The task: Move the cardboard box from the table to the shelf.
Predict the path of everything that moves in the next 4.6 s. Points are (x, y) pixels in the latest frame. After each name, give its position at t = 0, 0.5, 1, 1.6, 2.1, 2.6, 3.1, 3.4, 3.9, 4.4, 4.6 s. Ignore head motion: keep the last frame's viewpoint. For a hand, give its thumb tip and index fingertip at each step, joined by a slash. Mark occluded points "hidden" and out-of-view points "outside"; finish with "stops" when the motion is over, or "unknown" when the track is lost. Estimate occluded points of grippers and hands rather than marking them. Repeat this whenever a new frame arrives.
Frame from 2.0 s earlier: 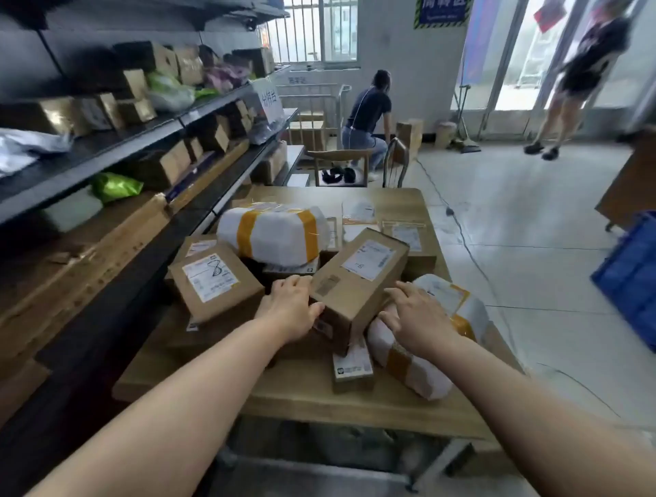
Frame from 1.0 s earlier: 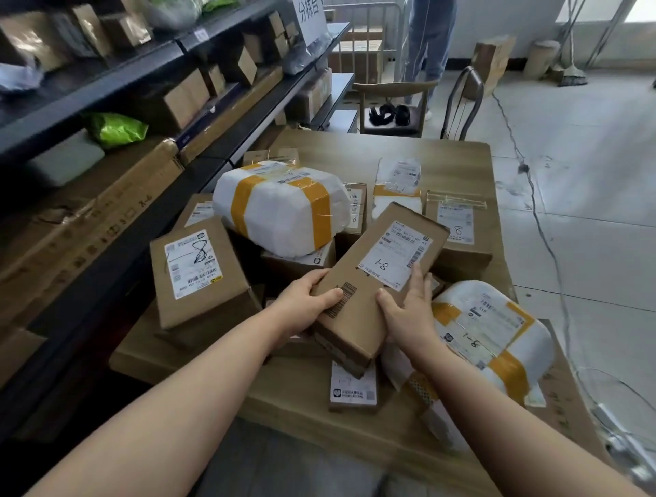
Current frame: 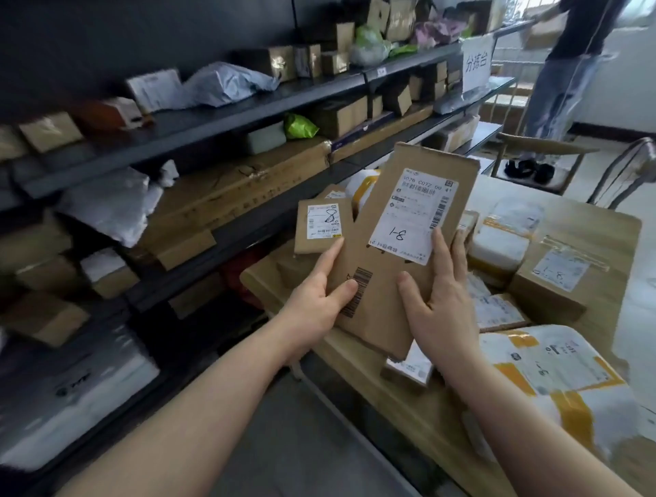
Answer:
long cardboard box: (402, 247) (122, 431) outside hidden hidden hidden hidden hidden hidden hidden hidden
left hand: (354, 277)/(342, 234) (69, 469)/(54, 409) outside unknown
right hand: (402, 271)/(443, 225) (131, 441)/(173, 362) outside unknown

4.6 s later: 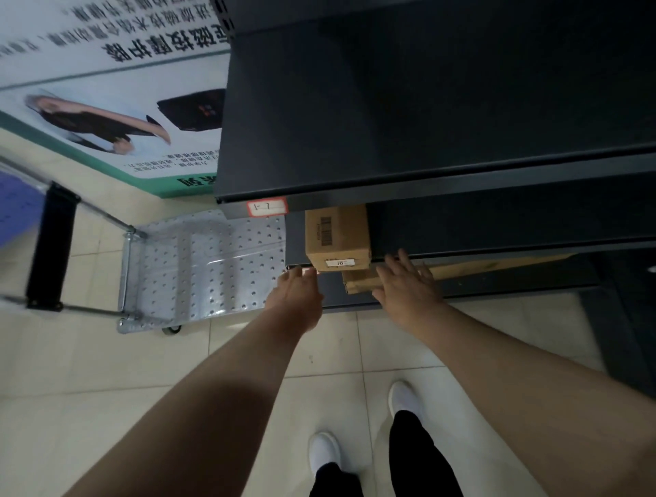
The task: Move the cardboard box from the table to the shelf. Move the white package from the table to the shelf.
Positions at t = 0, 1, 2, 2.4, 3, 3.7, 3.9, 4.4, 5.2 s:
left hand: (321, 292)/(312, 265) outside unknown
right hand: (376, 286)/(377, 257) outside unknown

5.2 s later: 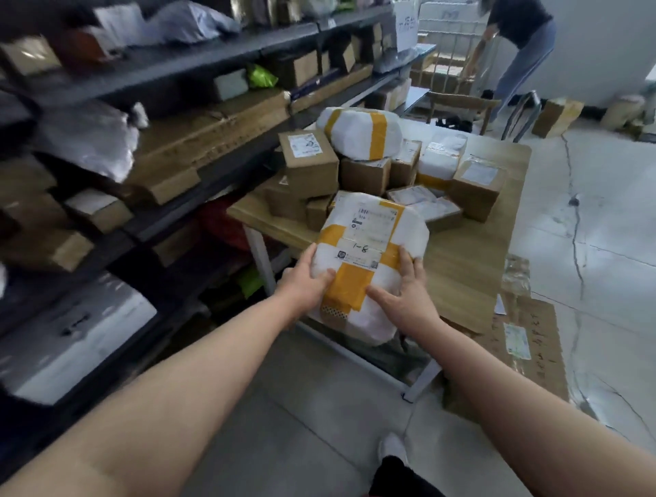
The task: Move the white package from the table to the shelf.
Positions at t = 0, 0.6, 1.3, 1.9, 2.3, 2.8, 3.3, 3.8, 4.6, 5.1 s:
white package with orange tape: (364, 261) (154, 360) outside hidden hidden hidden hidden hidden hidden hidden
left hand: (333, 264)/(314, 241) (111, 394)/(65, 392) outside unknown
right hand: (365, 285)/(401, 242) (165, 372)/(169, 303) outside unknown

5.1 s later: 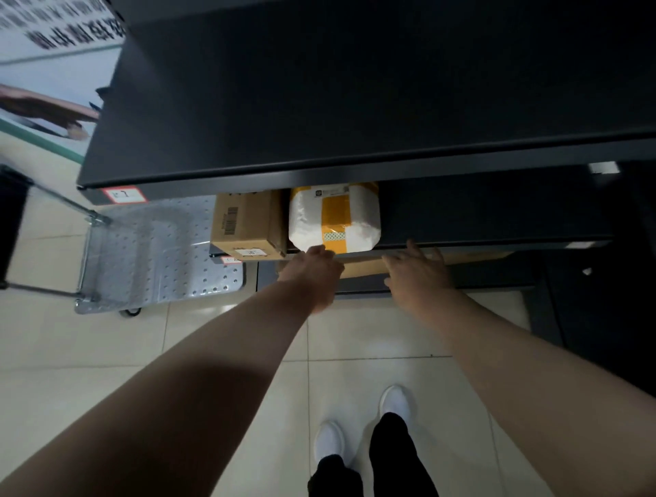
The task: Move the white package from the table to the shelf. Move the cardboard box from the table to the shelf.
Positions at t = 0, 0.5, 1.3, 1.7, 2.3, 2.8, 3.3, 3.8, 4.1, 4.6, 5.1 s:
left hand: (329, 276)/(338, 260) (410, 392)/(417, 360) unknown
right hand: (389, 274)/(385, 251) (466, 424)/(475, 382) unknown

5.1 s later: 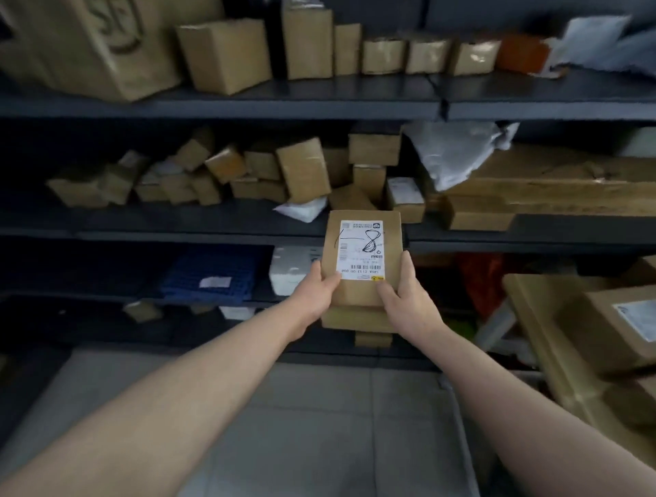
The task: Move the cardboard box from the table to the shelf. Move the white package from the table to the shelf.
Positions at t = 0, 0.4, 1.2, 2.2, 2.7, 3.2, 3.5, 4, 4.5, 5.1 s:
small cardboard box marked 8: (362, 267) (158, 312) outside outside outside outside outside outside stops
left hand: (338, 268)/(334, 259) (117, 327)/(118, 314) outside outside outside outside outside outside outside outside
right hand: (379, 277)/(408, 245) (169, 315)/(190, 273) outside outside outside outside outside outside outside outside

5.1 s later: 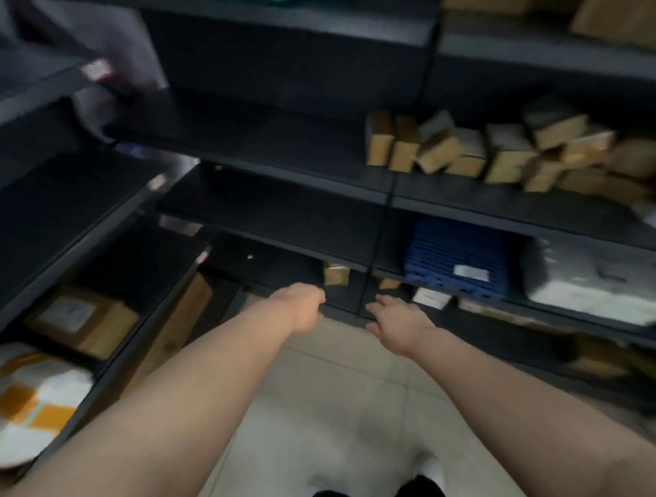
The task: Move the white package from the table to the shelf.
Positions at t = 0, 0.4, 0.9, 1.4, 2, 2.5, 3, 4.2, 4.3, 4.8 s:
left hand: (319, 312)/(324, 300) (547, 349)/(543, 332) outside outside outside outside outside outside outside outside
right hand: (367, 320)/(367, 300) (597, 386)/(594, 360) outside outside outside unknown

